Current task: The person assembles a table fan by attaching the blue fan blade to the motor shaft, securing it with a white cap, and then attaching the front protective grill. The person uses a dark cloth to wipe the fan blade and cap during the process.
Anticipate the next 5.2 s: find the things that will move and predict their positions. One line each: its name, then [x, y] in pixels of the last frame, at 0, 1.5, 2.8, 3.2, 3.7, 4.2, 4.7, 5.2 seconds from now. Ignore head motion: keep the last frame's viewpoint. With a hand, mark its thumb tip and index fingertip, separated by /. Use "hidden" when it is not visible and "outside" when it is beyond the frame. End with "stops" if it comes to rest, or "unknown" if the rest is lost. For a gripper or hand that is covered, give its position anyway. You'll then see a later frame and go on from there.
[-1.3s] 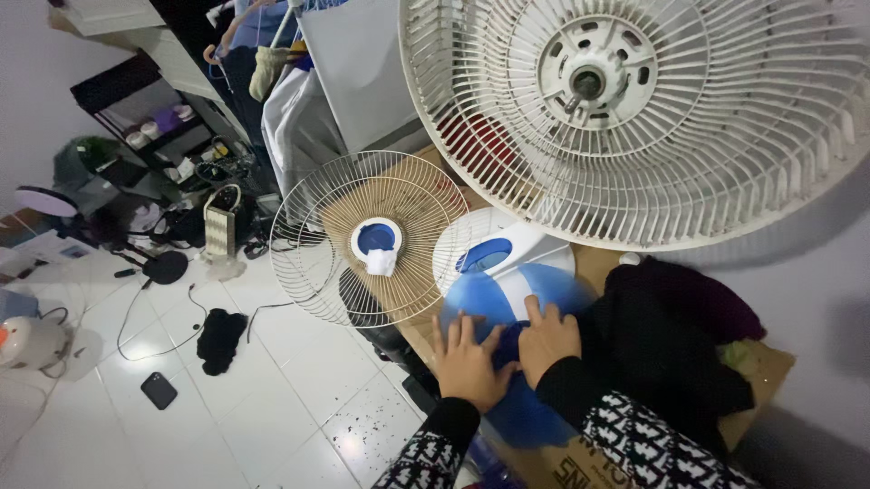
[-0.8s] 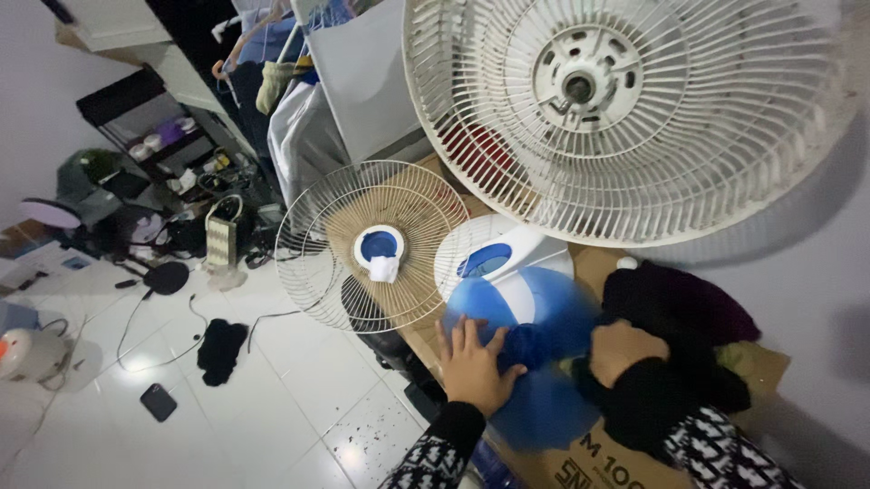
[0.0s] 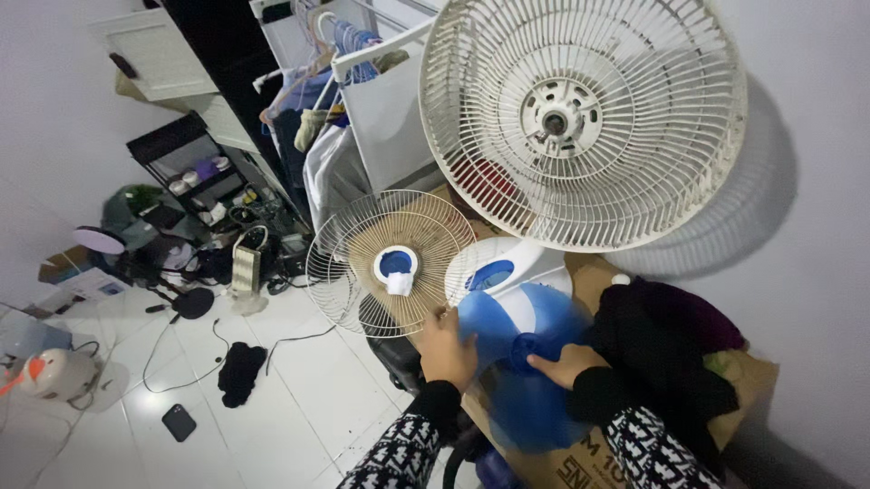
blue three-bladed fan propeller: [527, 353] [514, 352] [493, 330] [479, 357] [468, 333] [472, 343] [479, 348] [504, 315]
left hand: [473, 336]/[456, 309] [460, 290]/[464, 291] [370, 285]/[401, 273] [414, 322]/[428, 317] [396, 298]/[422, 301] [401, 303]/[425, 304] [403, 300]/[417, 272] [359, 264]/[359, 255]
right hand: [529, 358]/[565, 367] [554, 354]/[577, 331] [599, 363]/[585, 344] [577, 364]/[569, 340] [616, 340]/[608, 339] [554, 319]/[553, 296] [557, 313]/[559, 300] [587, 294]/[591, 283]

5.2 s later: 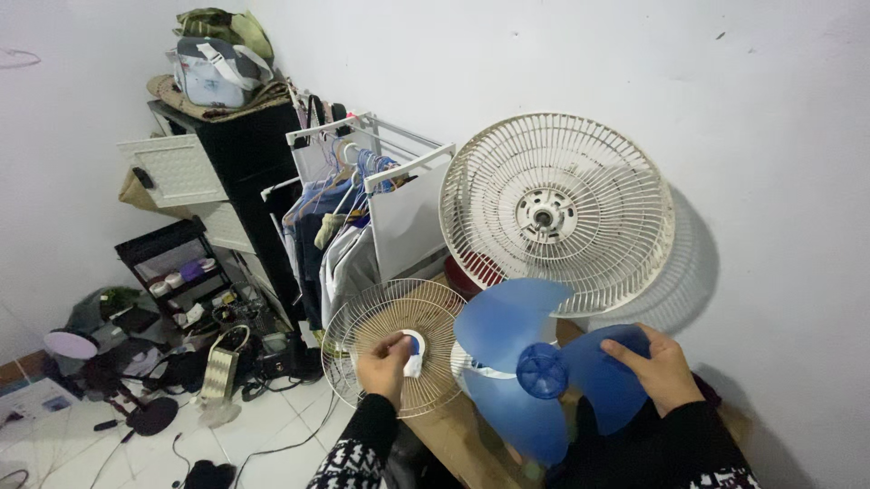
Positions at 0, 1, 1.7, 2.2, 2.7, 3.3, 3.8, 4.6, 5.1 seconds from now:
blue three-bladed fan propeller: [541, 371] [539, 371] [544, 368] [548, 357] [544, 327] [540, 307] [542, 312] [559, 282] [563, 272]
left hand: [408, 338]/[402, 333] [444, 313]/[480, 320] [424, 333]/[423, 350] [406, 338]/[413, 348] [468, 335]/[475, 322] [456, 318]/[476, 317] [459, 307]/[473, 303] [474, 272]/[490, 270] [476, 264]/[474, 250]
right hand: [606, 345]/[606, 338] [606, 346]/[605, 341] [611, 345]/[609, 344] [622, 337]/[621, 332] [648, 315]/[626, 314] [658, 302]/[624, 301] [590, 320]/[654, 273] [547, 311]/[581, 260] [546, 293]/[588, 253]

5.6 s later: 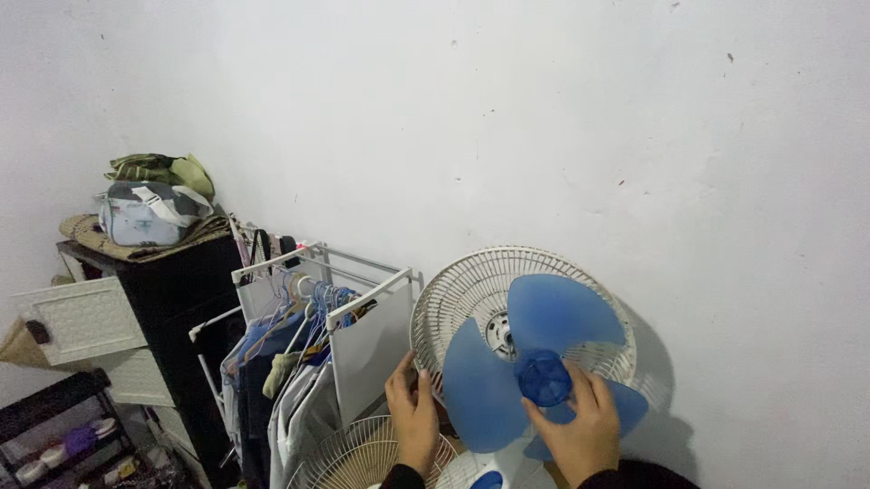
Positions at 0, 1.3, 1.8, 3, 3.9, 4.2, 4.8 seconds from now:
blue three-bladed fan propeller: [544, 378] [540, 367] [523, 363] [532, 381] [517, 376] [517, 370] [569, 439]
left hand: [421, 371]/[411, 356] [426, 357]/[407, 335] [421, 335]/[407, 307] [412, 329]/[424, 307] [399, 322]/[421, 301] [385, 315]/[412, 297] [398, 320]/[421, 303]
right hand: [528, 403]/[566, 362] [523, 396]/[561, 356] [504, 387]/[548, 357] [508, 400]/[556, 386] [493, 402]/[548, 373] [490, 395]/[545, 373] [540, 435]/[585, 429]

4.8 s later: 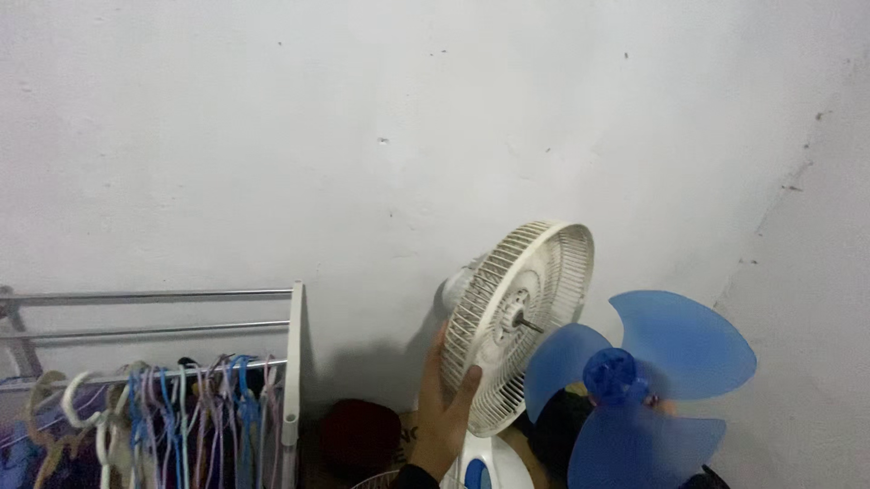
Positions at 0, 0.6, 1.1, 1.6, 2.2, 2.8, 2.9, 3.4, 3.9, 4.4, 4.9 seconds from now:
blue three-bladed fan propeller: [614, 378] [602, 374] [608, 371] [607, 368] [579, 354] [562, 343] [564, 344] [562, 340] [559, 338] [555, 337] [550, 333]
left hand: [476, 361]/[451, 325] [580, 439]/[591, 373] [594, 438]/[605, 376] [594, 439]/[604, 385] [483, 362]/[448, 326] [489, 373]/[482, 330] [488, 373]/[481, 331] [490, 374]/[483, 333] [492, 373]/[485, 329] [489, 367]/[491, 327] [485, 366]/[491, 329]
right hand: [596, 388]/[610, 363] [591, 382]/[604, 353] [588, 383]/[601, 350] [586, 383]/[599, 345] [568, 384]/[606, 336] [559, 375]/[591, 327] [560, 376]/[595, 328] [554, 372]/[589, 324] [551, 369]/[587, 319] [548, 366]/[574, 325] [552, 363]/[566, 317]

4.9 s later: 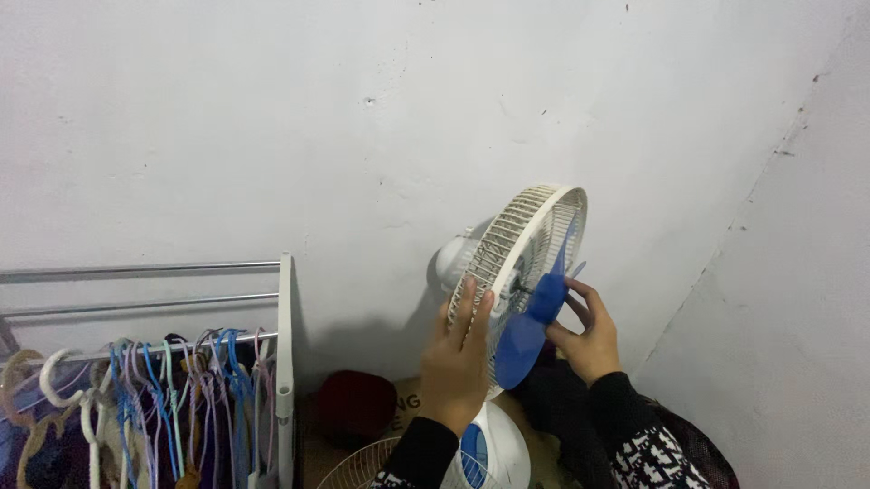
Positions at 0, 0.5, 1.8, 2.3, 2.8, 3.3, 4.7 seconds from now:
blue three-bladed fan propeller: [546, 299] [529, 294] [511, 291] [496, 286] stops
left hand: [483, 332]/[490, 295] [479, 337]/[485, 300] [550, 338]/[536, 297] [548, 337]/[528, 305] [551, 340]/[533, 304] [557, 346]/[544, 314] [506, 360]/[507, 344]
right hand: [548, 329]/[562, 283] [530, 325]/[547, 275] [555, 302]/[555, 271] [555, 316]/[542, 292] [562, 347]/[540, 298] [565, 338]/[544, 304] [528, 350]/[518, 336]

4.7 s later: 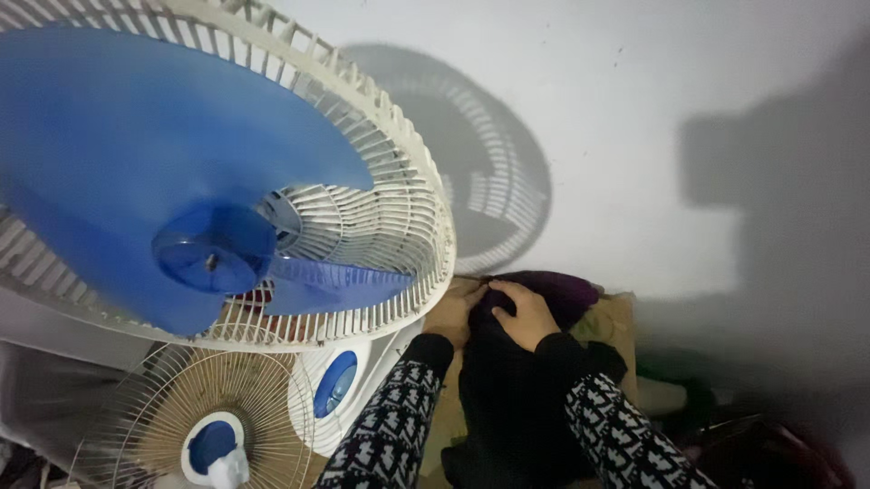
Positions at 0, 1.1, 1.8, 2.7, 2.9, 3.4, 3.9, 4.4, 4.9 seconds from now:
black cloth: [510, 394] [488, 424] [510, 423] [463, 476] [473, 485] outside [501, 450] [449, 415] [449, 415]
small white blade cap: hidden [424, 340] [412, 420] [398, 437] [392, 442] [386, 446] [388, 423] [367, 391] [358, 393]
dark maroon cloth: [555, 291] [555, 291] [555, 291] [555, 291] [555, 291] [555, 291] [555, 291] [516, 286] [521, 294]
left hand: [469, 309]/[485, 286] [428, 348]/[426, 327] [419, 430]/[410, 400] [402, 452]/[398, 420] [397, 461]/[390, 427] [386, 463]/[380, 418] [384, 435]/[392, 405] [362, 397]/[370, 371] [352, 396]/[362, 371]
right hand: [495, 311]/[492, 284] [457, 359]/[449, 337] [467, 436]/[467, 389] [456, 409]/[446, 395] [460, 396]/[454, 412] [424, 434]/[418, 436] [415, 425]/[414, 409] [470, 332]/[464, 313] [455, 329]/[459, 322]

